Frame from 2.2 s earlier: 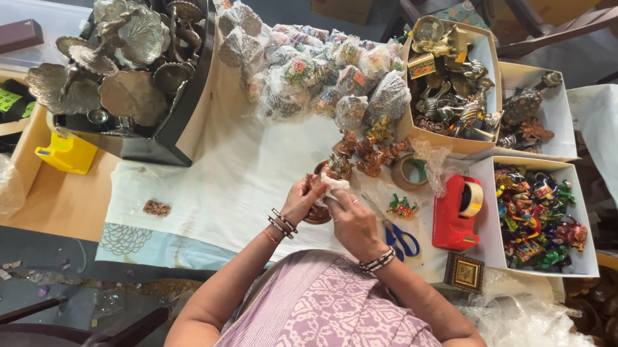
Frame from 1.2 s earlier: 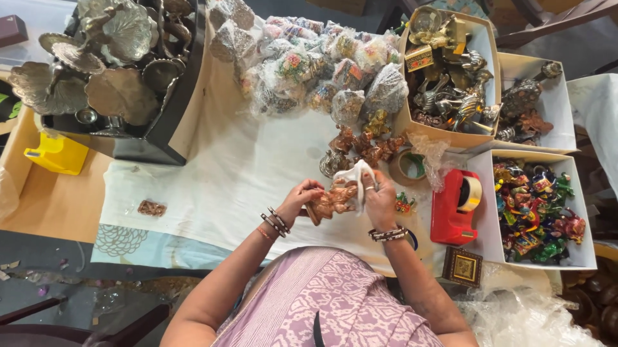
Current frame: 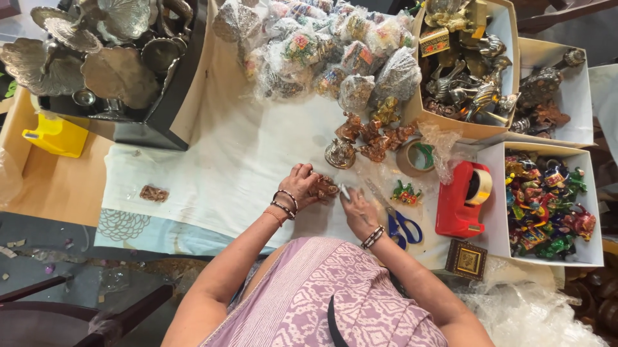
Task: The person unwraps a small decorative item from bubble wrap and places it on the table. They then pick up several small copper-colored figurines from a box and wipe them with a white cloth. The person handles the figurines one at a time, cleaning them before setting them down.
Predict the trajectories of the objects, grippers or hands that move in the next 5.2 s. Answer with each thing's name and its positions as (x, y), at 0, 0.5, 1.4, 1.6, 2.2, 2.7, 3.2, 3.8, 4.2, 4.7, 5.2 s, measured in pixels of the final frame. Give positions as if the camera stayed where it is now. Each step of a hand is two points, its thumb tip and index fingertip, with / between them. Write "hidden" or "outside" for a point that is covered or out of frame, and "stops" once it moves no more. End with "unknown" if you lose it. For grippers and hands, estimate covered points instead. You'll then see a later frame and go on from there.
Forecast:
copper figurine: (323, 188) (319, 189) (325, 188) (325, 188) (320, 189) (314, 190) (317, 189) (322, 185) (318, 187) (309, 189) (313, 190)
white cloth: (345, 192) (330, 181) (335, 177) (344, 176) (329, 178) (321, 192) (332, 175) (336, 195) (336, 195) (317, 186) (343, 188)
left hand: (318, 201)/(319, 176) (319, 201)/(320, 174) (317, 200)/(321, 174) (317, 201)/(322, 167) (317, 201)/(320, 162) (318, 198)/(320, 160) (319, 202)/(318, 159) (320, 198)/(317, 157) (309, 205)/(309, 163) (314, 212)/(308, 169) (315, 215)/(306, 175)
right hand: (355, 205)/(342, 191) (341, 198)/(329, 183) (350, 190)/(332, 182) (355, 186)/(340, 180) (328, 171)/(328, 175) (325, 199)/(320, 193) (334, 184)/(329, 175) (337, 206)/(331, 196) (338, 207)/(332, 195) (315, 200)/(314, 190) (339, 193)/(343, 188)

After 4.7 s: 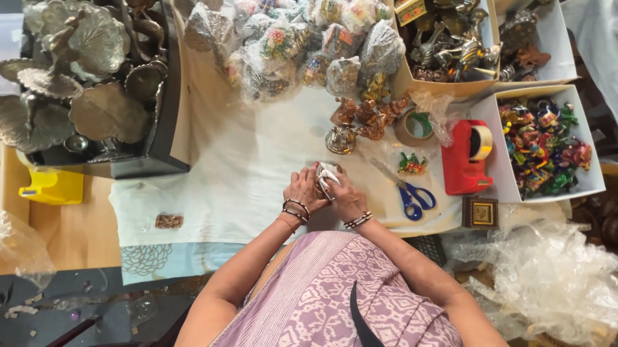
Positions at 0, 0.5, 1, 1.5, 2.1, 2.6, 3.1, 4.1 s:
copper figurine: (322, 180) (325, 180) (325, 179) (322, 183) (324, 179) (328, 182) (322, 183) (295, 149)
white cloth: (328, 176) (354, 172) (347, 181) (334, 179) (362, 189) stops
left hand: (331, 202)/(315, 161) (333, 205)/(315, 167) (331, 204)/(316, 171) (331, 202)/(317, 173) (330, 200)/(314, 168) (329, 174)/(326, 173) (318, 173)/(314, 172) (300, 152)/(288, 132)
right hand: (329, 190)/(326, 180) (351, 178)/(354, 172) (346, 186)/(347, 177) (335, 183)/(335, 173) (367, 195)/(363, 185) (370, 193)/(367, 184) stops

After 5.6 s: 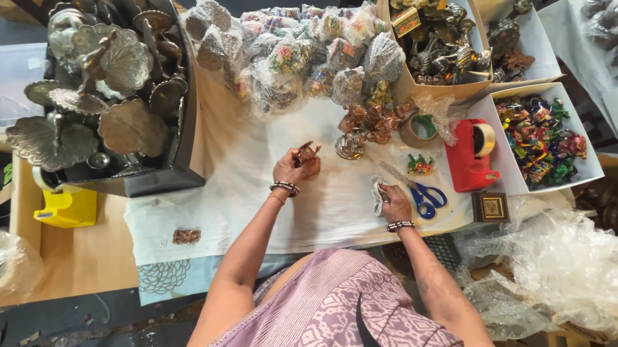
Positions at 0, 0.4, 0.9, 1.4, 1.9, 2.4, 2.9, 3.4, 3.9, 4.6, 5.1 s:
copper figurine: (308, 159) (314, 178) (317, 180) (318, 182) (317, 181) (318, 182) (310, 179) (312, 181) (312, 180) (316, 186) (318, 186)
white cloth: (377, 194) (376, 194) (375, 194) (345, 173) (335, 167) (335, 187) (318, 171) (327, 165) (331, 170) (365, 194) (366, 192)
left hand: (313, 157)/(303, 154) (323, 170)/(303, 172) (314, 199)/(316, 167) (309, 176)/(307, 164) (308, 178)/(310, 167) (307, 175)/(309, 168) (303, 176)/(308, 165) (307, 176)/(309, 168) (307, 175)/(309, 170) (316, 179)/(304, 165) (324, 189)/(315, 175)
right hand: (384, 195)/(380, 186) (383, 195)/(379, 187) (383, 196)/(379, 187) (344, 181)/(343, 172) (343, 178)/(334, 169) (342, 197)/(333, 188) (327, 184)/(319, 178) (334, 177)/(326, 170) (338, 189)/(327, 178) (371, 203)/(369, 193) (370, 198)/(369, 190)

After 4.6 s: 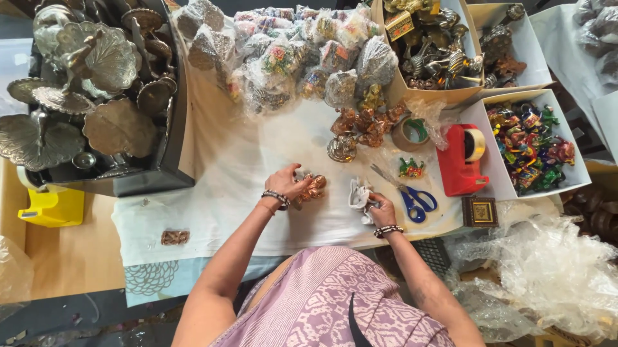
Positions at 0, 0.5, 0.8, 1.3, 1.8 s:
copper figurine: (310, 188) (312, 188) (306, 168) (305, 160) (303, 158)
left hand: (310, 181)/(299, 166) (318, 191)/(309, 177) (313, 163)/(302, 152) (299, 156)/(296, 147) (307, 191)/(290, 164)

